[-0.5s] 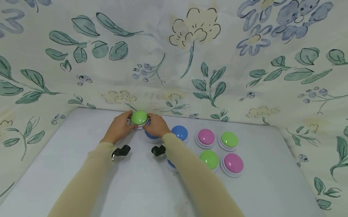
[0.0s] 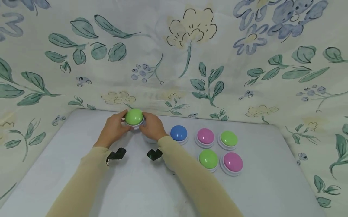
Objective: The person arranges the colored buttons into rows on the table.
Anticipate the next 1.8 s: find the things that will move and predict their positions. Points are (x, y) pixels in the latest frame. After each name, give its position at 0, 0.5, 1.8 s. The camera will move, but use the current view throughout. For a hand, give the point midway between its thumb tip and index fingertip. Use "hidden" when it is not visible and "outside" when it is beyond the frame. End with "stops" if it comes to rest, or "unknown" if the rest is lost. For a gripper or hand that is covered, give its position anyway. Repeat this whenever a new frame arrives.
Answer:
green round push button: (134, 118) (136, 124) (148, 150)
left hand: (122, 119) (123, 126) (134, 150)
right hand: (134, 119) (135, 125) (148, 150)

